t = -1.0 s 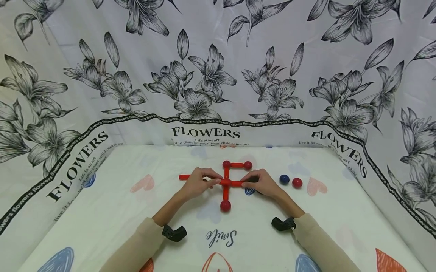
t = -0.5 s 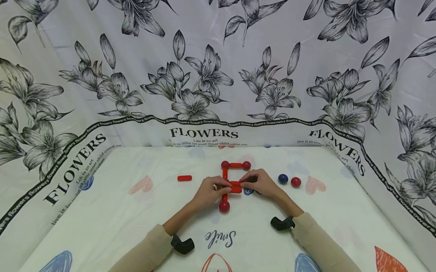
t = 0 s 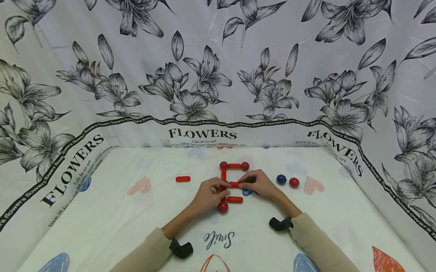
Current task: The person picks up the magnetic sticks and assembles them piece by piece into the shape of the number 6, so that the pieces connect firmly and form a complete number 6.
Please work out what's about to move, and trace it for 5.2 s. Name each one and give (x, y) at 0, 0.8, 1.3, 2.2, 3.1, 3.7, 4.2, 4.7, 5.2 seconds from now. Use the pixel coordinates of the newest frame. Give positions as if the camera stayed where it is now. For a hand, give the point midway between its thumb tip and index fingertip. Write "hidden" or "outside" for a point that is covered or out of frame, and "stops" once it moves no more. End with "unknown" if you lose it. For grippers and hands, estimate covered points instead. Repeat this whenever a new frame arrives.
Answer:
right hand: (235, 185) (234, 185) (239, 185) (232, 203) (233, 208) (233, 209) (233, 209) (239, 203) (272, 173)

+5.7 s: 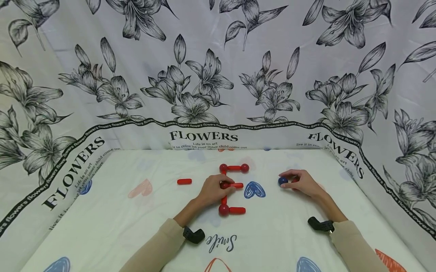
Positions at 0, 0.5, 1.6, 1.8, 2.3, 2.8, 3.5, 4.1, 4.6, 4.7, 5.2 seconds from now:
blue magnetic ball: (283, 181) (283, 180) (271, 175) (266, 179) (261, 184) (256, 185) (249, 185) stops
right hand: (278, 181) (278, 180) (265, 177) (259, 180) (252, 186) (250, 186) (242, 187) stops

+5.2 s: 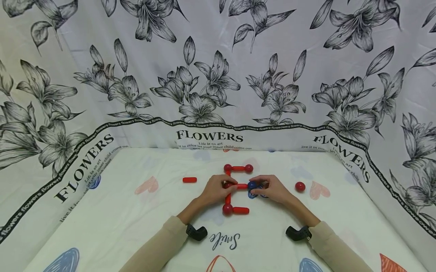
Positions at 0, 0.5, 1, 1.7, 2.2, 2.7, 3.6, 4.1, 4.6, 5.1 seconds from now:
red magnetic stick: (189, 180) (189, 180) (190, 179) (190, 179) (194, 176) (198, 174) (210, 178) (225, 181) (242, 187) (248, 195)
left hand: (233, 187) (231, 184) (203, 174) (185, 181) (188, 175) (190, 177) (209, 181) (225, 185) (241, 192) (249, 200)

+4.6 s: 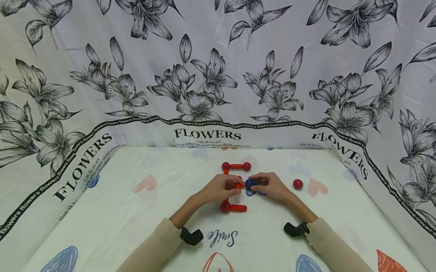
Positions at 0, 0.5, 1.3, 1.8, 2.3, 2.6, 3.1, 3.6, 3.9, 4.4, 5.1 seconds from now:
red magnetic stick: (239, 185) (246, 193) (250, 195) stops
red magnetic ball: (298, 184) (298, 184) (298, 184) (298, 184) (298, 184) (298, 184) (298, 184) (298, 184) (298, 184) (298, 185) (283, 183)
left hand: (238, 189) (246, 198) (250, 200) (244, 198) (234, 212) (233, 211) (232, 211) (232, 210) stops
right hand: (246, 184) (247, 184) (248, 182) (248, 182) (247, 183) (244, 184) (245, 184) (260, 182) (283, 175) (297, 186) (280, 183)

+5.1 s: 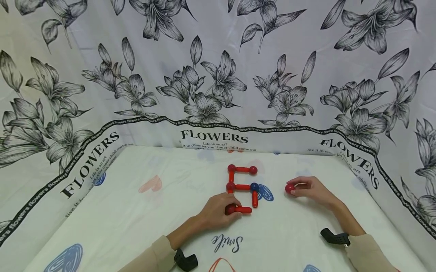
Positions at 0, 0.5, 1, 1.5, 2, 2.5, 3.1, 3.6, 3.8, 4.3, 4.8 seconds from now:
red magnetic ball: (290, 189) (277, 190) (268, 197) (259, 209) (257, 210) stops
right hand: (287, 189) (273, 191) (264, 198) (255, 210) (253, 212) (252, 200) (250, 199) (250, 198) (251, 198) (251, 199) (251, 202)

